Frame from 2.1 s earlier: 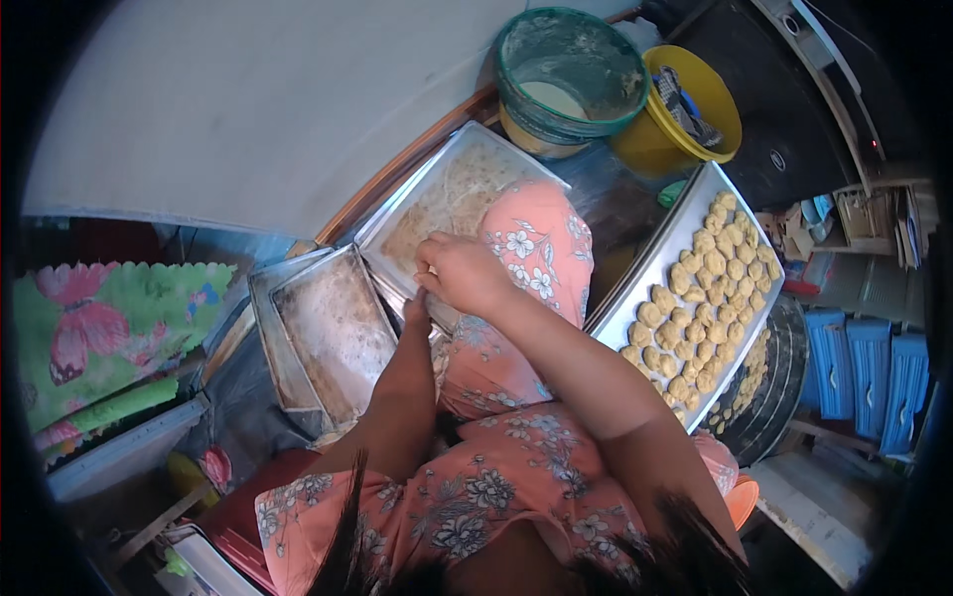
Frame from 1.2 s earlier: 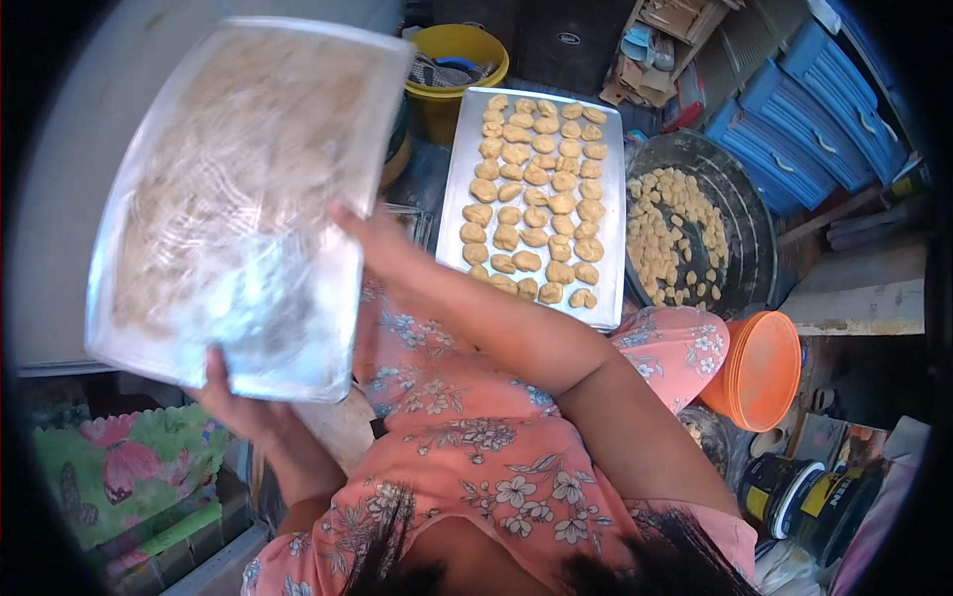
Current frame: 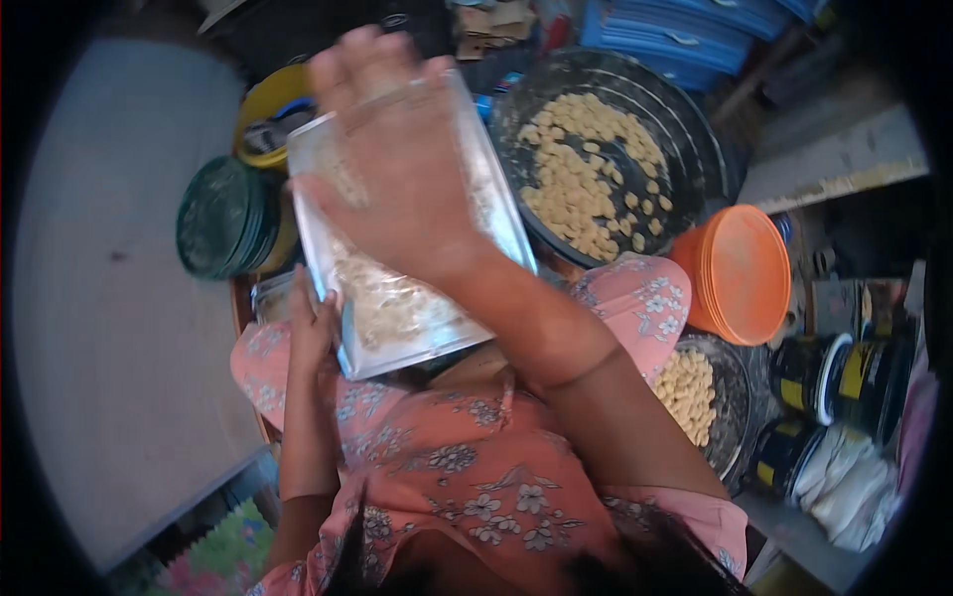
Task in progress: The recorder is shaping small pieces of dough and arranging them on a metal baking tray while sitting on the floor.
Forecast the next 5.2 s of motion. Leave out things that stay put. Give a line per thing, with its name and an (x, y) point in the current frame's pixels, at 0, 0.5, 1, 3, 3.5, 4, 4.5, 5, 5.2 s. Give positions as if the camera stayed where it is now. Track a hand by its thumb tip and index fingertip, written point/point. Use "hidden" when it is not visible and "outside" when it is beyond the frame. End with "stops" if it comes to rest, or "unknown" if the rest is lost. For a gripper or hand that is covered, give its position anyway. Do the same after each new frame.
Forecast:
metal baking tray: (410, 246) (424, 212) (434, 206) stops
handful of dough pieces: (584, 156) (584, 156) (604, 165) (592, 223) (583, 208) (607, 95) (417, 199) (419, 222) (438, 228)
left hand: (334, 291)/(303, 262) (438, 201)/(424, 160) (570, 140)/(555, 123) (586, 194)/(562, 182) (575, 220)/(570, 186) (598, 97)/(590, 68) (396, 221)/(379, 177) (384, 195)/(380, 175) (373, 192)/(376, 171)
right hand: (304, 181)/(324, 60) (552, 114)/(579, 100) (673, 147)/(672, 161) (571, 228)/(598, 216) (573, 220)/(596, 203) (608, 112)/(627, 82) (431, 219)/(417, 176) (405, 236)/(398, 180) (433, 193)/(435, 158)

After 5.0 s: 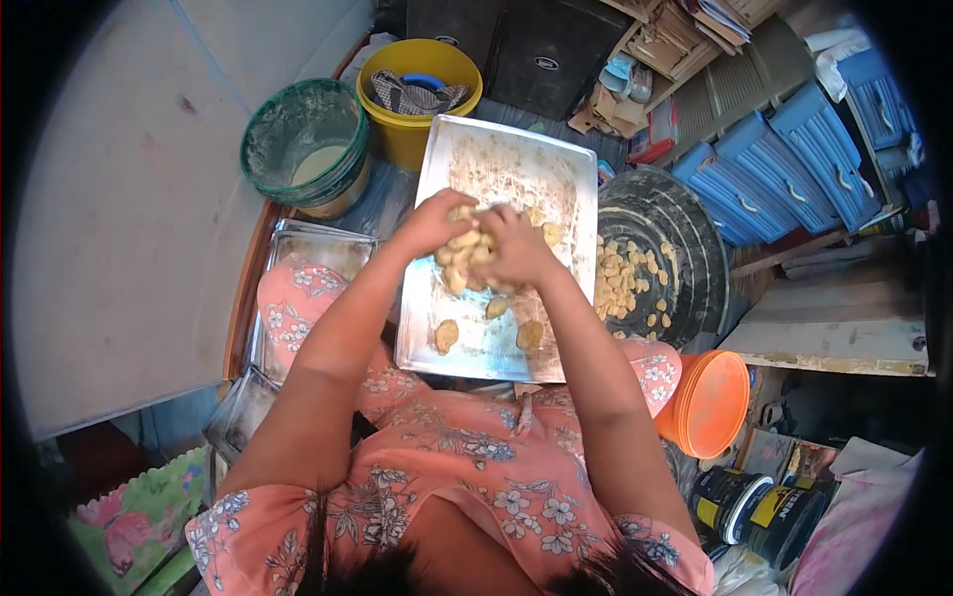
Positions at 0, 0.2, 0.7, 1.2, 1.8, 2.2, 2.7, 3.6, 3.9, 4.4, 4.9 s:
handful of dough pieces: (476, 253) (490, 263) stops
left hand: (466, 218)/(467, 198) (455, 209)/(465, 192) (469, 161)/(478, 143) (490, 154)/(490, 136) (496, 147)/(499, 133) (506, 149)/(506, 136) (520, 152)/(520, 138) (467, 161)/(465, 150) (475, 164)/(482, 153) (512, 176)/(516, 157) (537, 186)/(541, 169)
right hand: (473, 264)/(484, 212) (513, 239)/(523, 208) (501, 176)/(508, 162) (513, 160)/(521, 138) (530, 163)/(537, 148) (561, 179)/(567, 165) (531, 166)/(540, 145) (516, 211)/(522, 197) (516, 175)/(524, 166) (531, 177)/(544, 163) (557, 183)/(561, 174)

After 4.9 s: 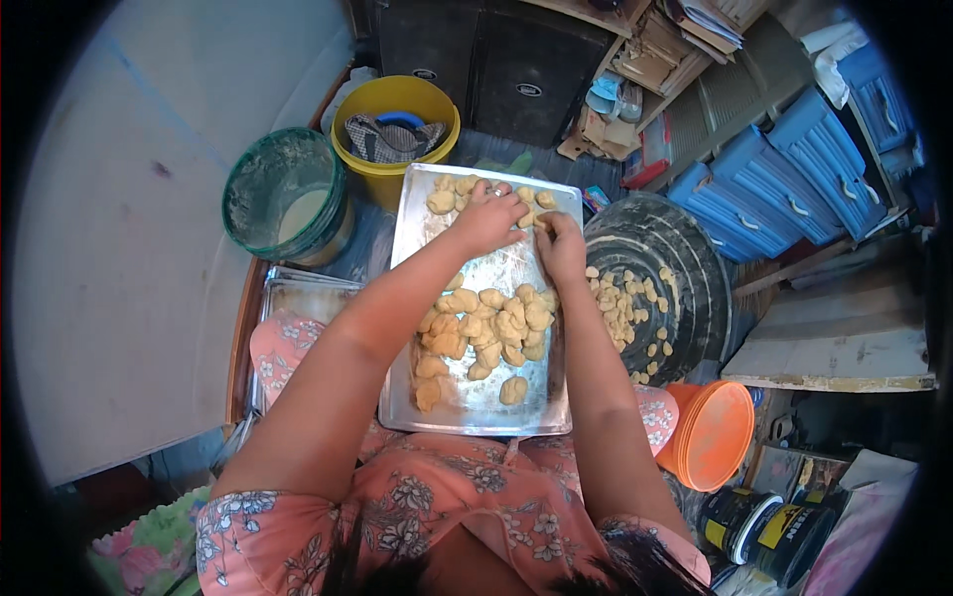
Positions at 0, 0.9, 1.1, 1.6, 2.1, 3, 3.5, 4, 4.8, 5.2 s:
left hand: (521, 230)/(524, 211) (434, 238)/(433, 222) (429, 254)/(428, 234) (431, 232)/(429, 215) (437, 221)/(435, 206) (482, 237)/(487, 223) (518, 245)/(517, 233) (428, 280)/(429, 271) (464, 253)/(462, 237) (482, 267)/(485, 247)
right hand: (542, 226)/(546, 215) (470, 237)/(472, 221) (453, 273)/(453, 255) (445, 253)/(454, 234) (525, 239)/(524, 222) (493, 275)/(493, 260) (548, 246)/(543, 232) (502, 281)/(506, 268) (487, 260)/(487, 246) (509, 292)/(504, 271)

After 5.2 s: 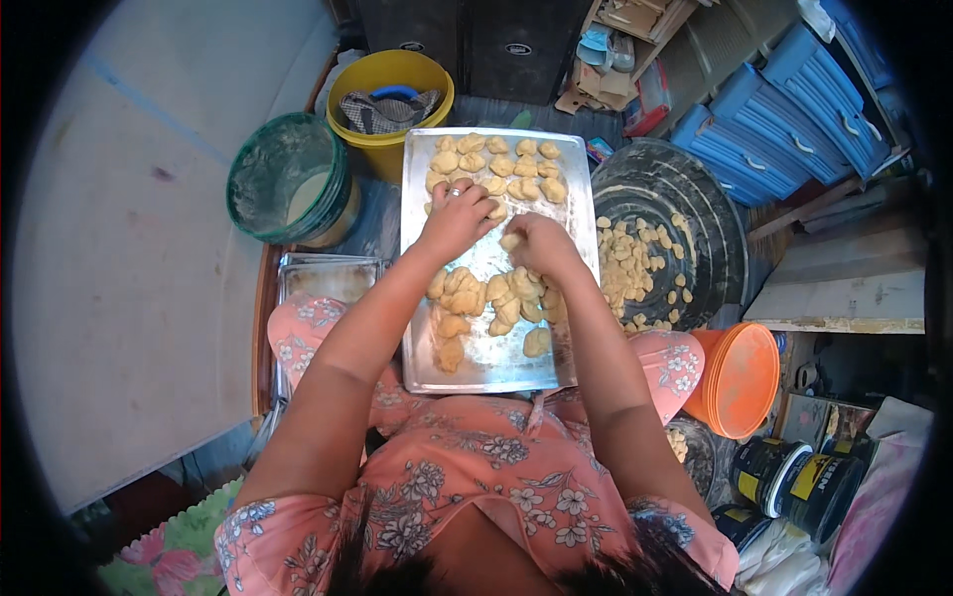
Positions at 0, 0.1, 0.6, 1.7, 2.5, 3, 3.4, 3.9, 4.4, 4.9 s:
left hand: (493, 222)/(494, 202) (499, 218)/(497, 201) (523, 223)/(526, 205) (453, 281)/(455, 264) (441, 244)/(443, 227) (442, 230)/(438, 217) (464, 236)/(473, 220) (498, 237)/(501, 220) (532, 238)/(527, 229) (474, 274)/(473, 261)
right hand: (522, 244)/(515, 224) (529, 223)/(529, 202) (547, 219)/(553, 210) (545, 208)/(565, 195) (537, 216)/(552, 200) (477, 234)/(481, 220) (505, 235)/(503, 220) (535, 229)/(540, 222) (559, 254)/(564, 242) (543, 265)/(546, 252)

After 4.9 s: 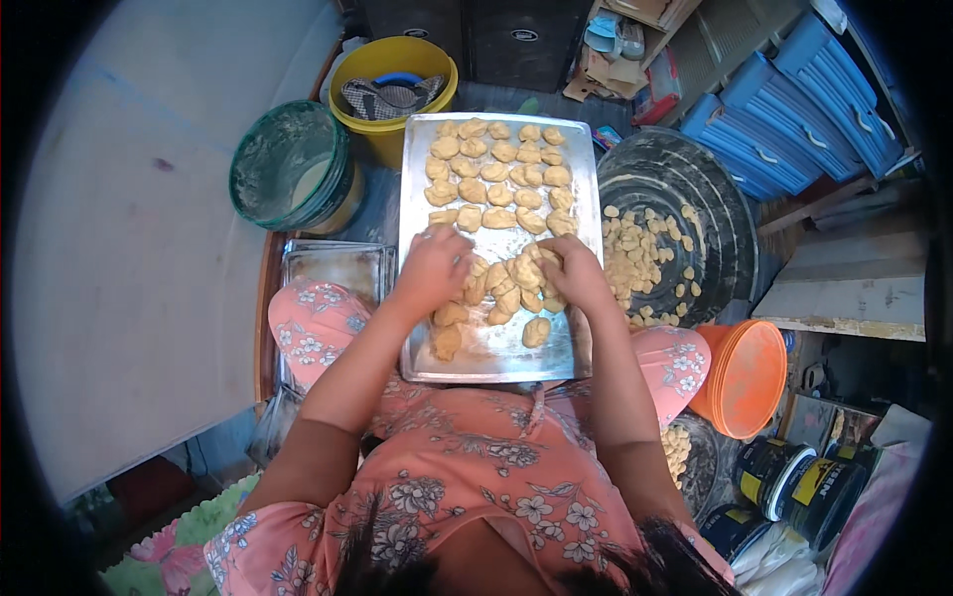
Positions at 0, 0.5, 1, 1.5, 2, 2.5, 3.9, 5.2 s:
left hand: (472, 263)/(471, 249) (433, 278)/(429, 270) (441, 247)/(439, 235) (490, 249)/(498, 231) (517, 245)/(517, 236) (523, 238)/(527, 230) (457, 284)/(455, 262) (519, 268)/(525, 261)
right hand: (544, 253)/(548, 240) (467, 257)/(476, 234) (516, 244)/(519, 232) (534, 254)/(539, 244) (573, 247)/(569, 233) (587, 246)/(586, 232) (560, 253)/(572, 240) (555, 276)/(565, 264)

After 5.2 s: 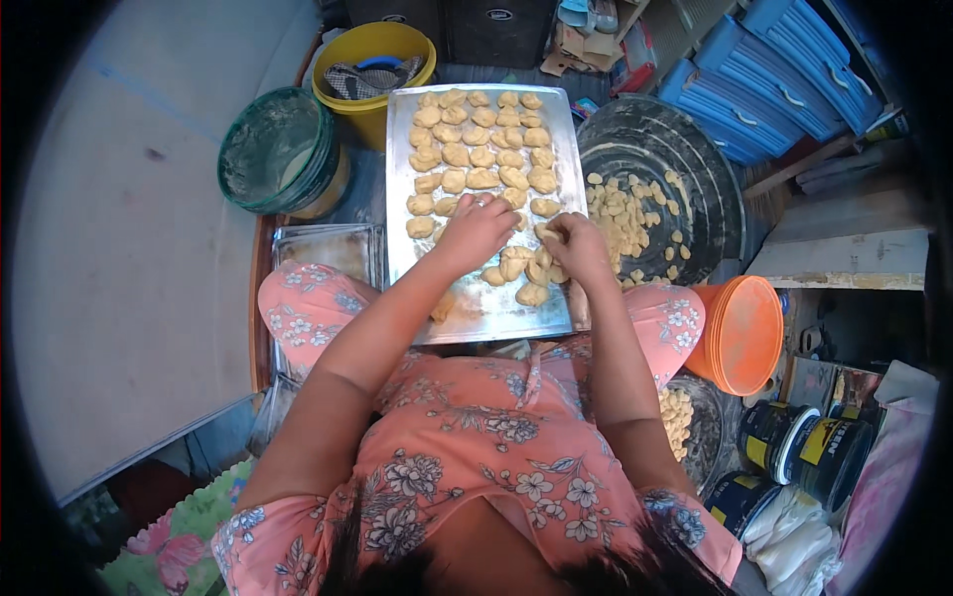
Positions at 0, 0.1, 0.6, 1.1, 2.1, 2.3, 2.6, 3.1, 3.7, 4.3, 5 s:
left hand: (507, 228)/(513, 221) (507, 227)/(512, 222) (500, 307)/(507, 285) (420, 256)/(421, 245) (495, 260)/(505, 239) (507, 259)/(519, 241) (505, 255)/(516, 239) (491, 303)/(491, 291) (452, 307)/(455, 287) (516, 274)/(508, 275) (471, 336)/(477, 320)
right hand: (544, 235)/(553, 223) (543, 228)/(553, 218) (549, 278)/(558, 260) (459, 257)/(461, 247) (533, 254)/(535, 230) (555, 269)/(554, 250) (551, 270)/(548, 255) (547, 298)/(555, 266) (495, 292)/(498, 271) (538, 282)/(546, 263) (504, 314)/(506, 293)

